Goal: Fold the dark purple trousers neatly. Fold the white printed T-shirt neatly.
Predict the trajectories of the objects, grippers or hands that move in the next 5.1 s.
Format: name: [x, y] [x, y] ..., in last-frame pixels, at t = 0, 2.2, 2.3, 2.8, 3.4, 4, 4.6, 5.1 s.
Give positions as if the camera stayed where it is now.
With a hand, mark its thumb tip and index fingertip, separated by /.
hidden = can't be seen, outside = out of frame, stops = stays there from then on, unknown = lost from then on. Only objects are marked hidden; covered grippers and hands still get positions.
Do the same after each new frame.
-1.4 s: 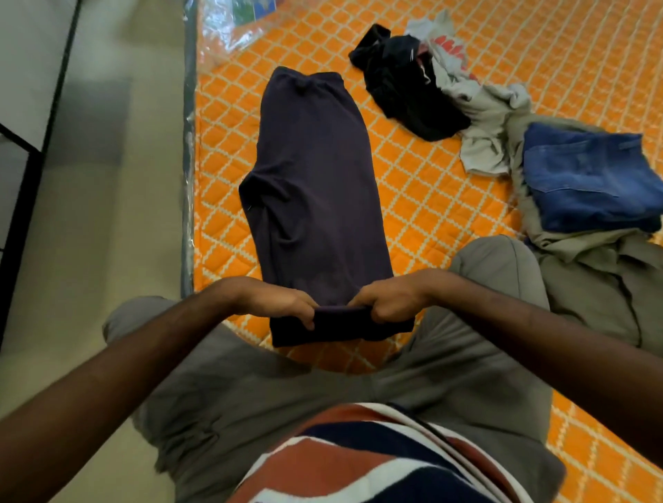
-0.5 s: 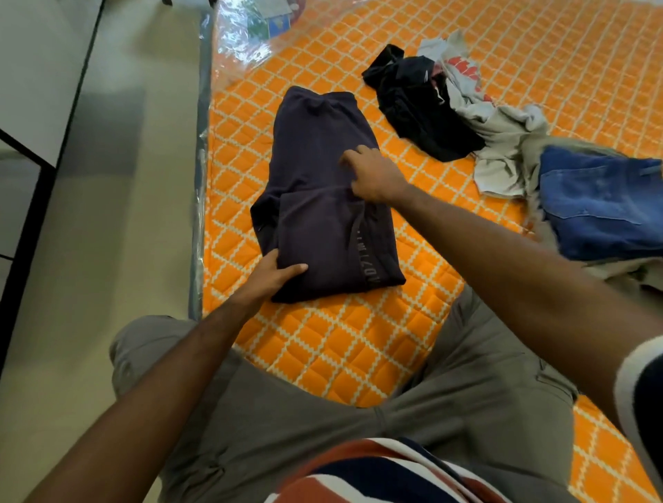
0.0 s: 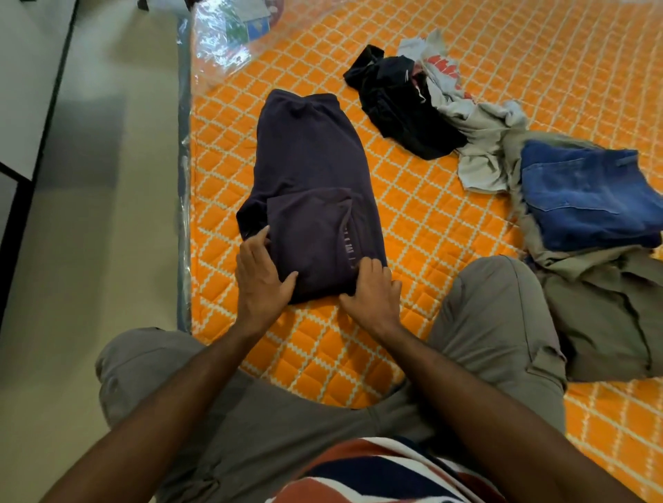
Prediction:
dark purple trousers: [313, 202] [326, 249] [319, 251] [322, 243] [310, 210] [318, 259] [463, 156] outside
left hand: [298, 272]/[270, 230] [259, 250]/[282, 248] [236, 249]/[264, 255] [300, 251]/[275, 233] [330, 205]/[314, 179] [267, 273]/[238, 253] [389, 167]/[391, 162] [537, 162]/[557, 141]
right hand: [343, 295]/[356, 276] [328, 163]/[310, 152] [326, 175]/[312, 160] [326, 272]/[323, 232] [329, 167]/[304, 184] [343, 228]/[346, 230] [456, 171]/[469, 144] [603, 206]/[632, 220]

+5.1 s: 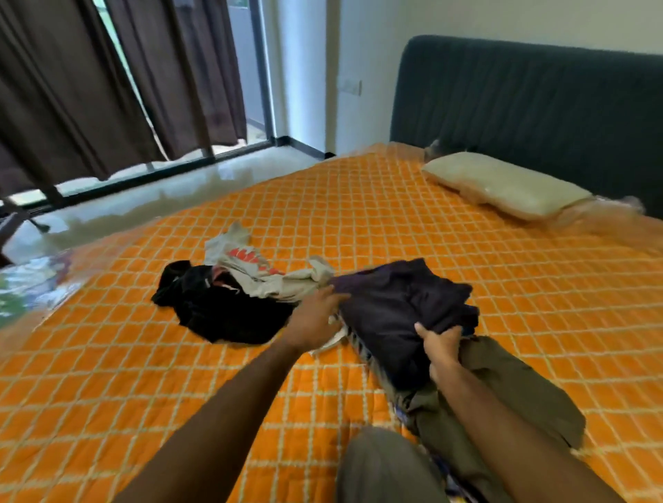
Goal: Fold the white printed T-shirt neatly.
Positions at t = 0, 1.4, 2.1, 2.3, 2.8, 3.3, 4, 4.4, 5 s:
white printed T-shirt: [278, 278] [283, 278] [287, 171] [273, 206] [75, 312] outside outside outside outside
black printed garment: [223, 306] [224, 290] [242, 247] outside stops
left hand: [342, 321]/[348, 295] [246, 325]/[237, 297] [268, 247]/[267, 230] [235, 203]/[218, 179] outside outside outside unknown
right hand: [415, 324]/[443, 321] [297, 274]/[292, 264] [297, 130]/[297, 128] [248, 121]/[241, 118] [130, 158]/[159, 178] [104, 320]/[72, 278] outside outside outside

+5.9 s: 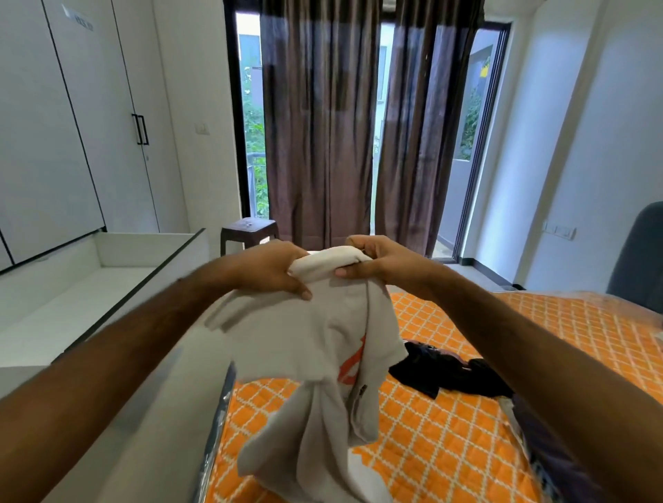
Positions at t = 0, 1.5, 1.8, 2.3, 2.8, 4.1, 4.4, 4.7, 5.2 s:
white printed T-shirt: [321, 358] [403, 340] [388, 366] [372, 377] [385, 383] [372, 258] [375, 294] [374, 396] [354, 467]
left hand: [311, 296]/[313, 276] [367, 311]/[364, 315] [356, 282]/[360, 294] [375, 310]/[366, 287] [329, 349]/[339, 334] [277, 217]/[290, 206] [274, 291]/[281, 277] [246, 448]/[261, 435] outside
right hand: [338, 276]/[350, 269] [413, 200]/[409, 213] [413, 233]/[416, 243] [396, 288]/[390, 277] [435, 288]/[432, 281] [471, 196]/[472, 200] [482, 266]/[477, 272] [487, 431]/[478, 418] outside

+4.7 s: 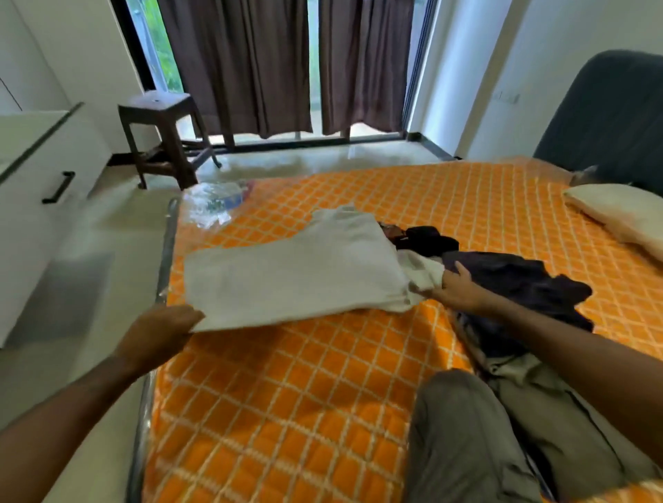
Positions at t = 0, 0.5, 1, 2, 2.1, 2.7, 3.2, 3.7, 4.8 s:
white printed T-shirt: [311, 272] [298, 335] [306, 307] [304, 320] [302, 324] [303, 320] [304, 321] [307, 312] [313, 307]
left hand: [183, 337]/[196, 324] [194, 432]/[202, 424] [166, 349]/[157, 348] [165, 377]/[156, 377] [163, 381]/[151, 378] [332, 344]/[329, 326] [360, 343]/[358, 310] [337, 282]/[348, 298] [339, 313]/[341, 305]
right hand: [417, 287]/[410, 277] [410, 383]/[420, 367] [397, 262]/[394, 254] [437, 325]/[435, 321] [438, 330]/[436, 321] [378, 332]/[376, 308] [371, 288]/[383, 275] [372, 302]/[369, 302] [361, 344]/[347, 334]

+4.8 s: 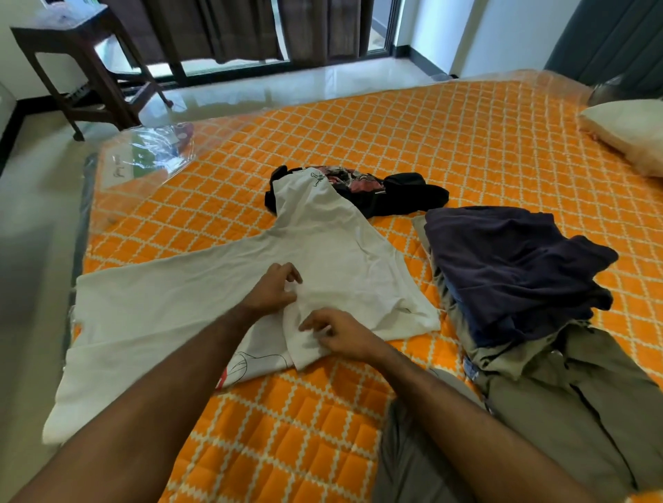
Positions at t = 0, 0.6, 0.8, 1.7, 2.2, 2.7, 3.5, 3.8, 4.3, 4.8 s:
white printed T-shirt: [259, 296] [254, 299] [248, 301] [240, 316] [227, 318] [249, 326] [238, 327] [242, 327] [241, 323] [236, 325]
left hand: [296, 298]/[298, 287] [282, 328]/[288, 311] [241, 318]/[241, 298] [136, 311]/[110, 276] [43, 305]/[54, 297] [63, 376]/[74, 360] [327, 305]/[324, 270] [358, 291]/[344, 263] [315, 283]/[307, 287] [295, 283]/[288, 275]
right hand: [321, 339]/[304, 328] [305, 359]/[300, 329] [286, 321]/[286, 315] [284, 254]/[295, 229] [320, 243]/[306, 242] [325, 298]/[320, 287] [366, 272]/[361, 242] [363, 260]/[369, 258] [359, 265]/[359, 250] [364, 246]/[361, 246]

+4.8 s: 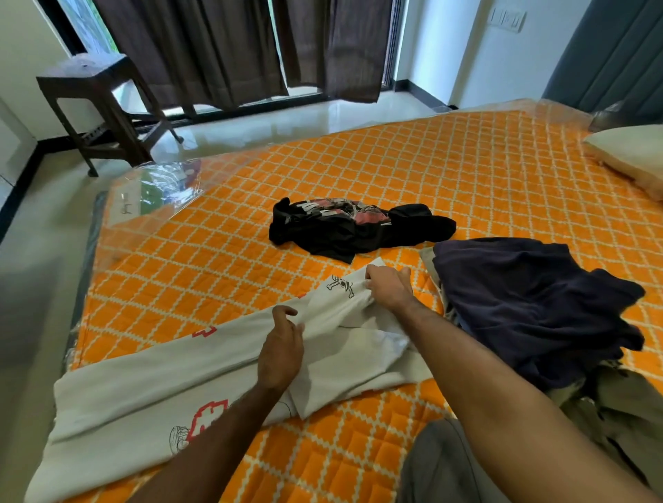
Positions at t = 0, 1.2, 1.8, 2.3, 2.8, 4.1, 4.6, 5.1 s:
white printed T-shirt: [238, 368] [237, 375] [253, 368] [255, 374] [246, 369] [280, 361] [312, 347] [309, 348]
left hand: [300, 322]/[293, 314] [310, 385]/[320, 351] [239, 382]/[242, 347] [84, 408]/[50, 411] [72, 426]/[54, 441] [234, 339]/[222, 319] [238, 346]/[230, 333] [210, 356]/[189, 353]
right hand: [372, 280]/[369, 280] [337, 291]/[327, 290] [327, 326]/[315, 305] [244, 347]/[244, 324] [88, 389]/[83, 359] [245, 304]/[234, 312] [285, 334]/[270, 315] [276, 363]/[276, 327]

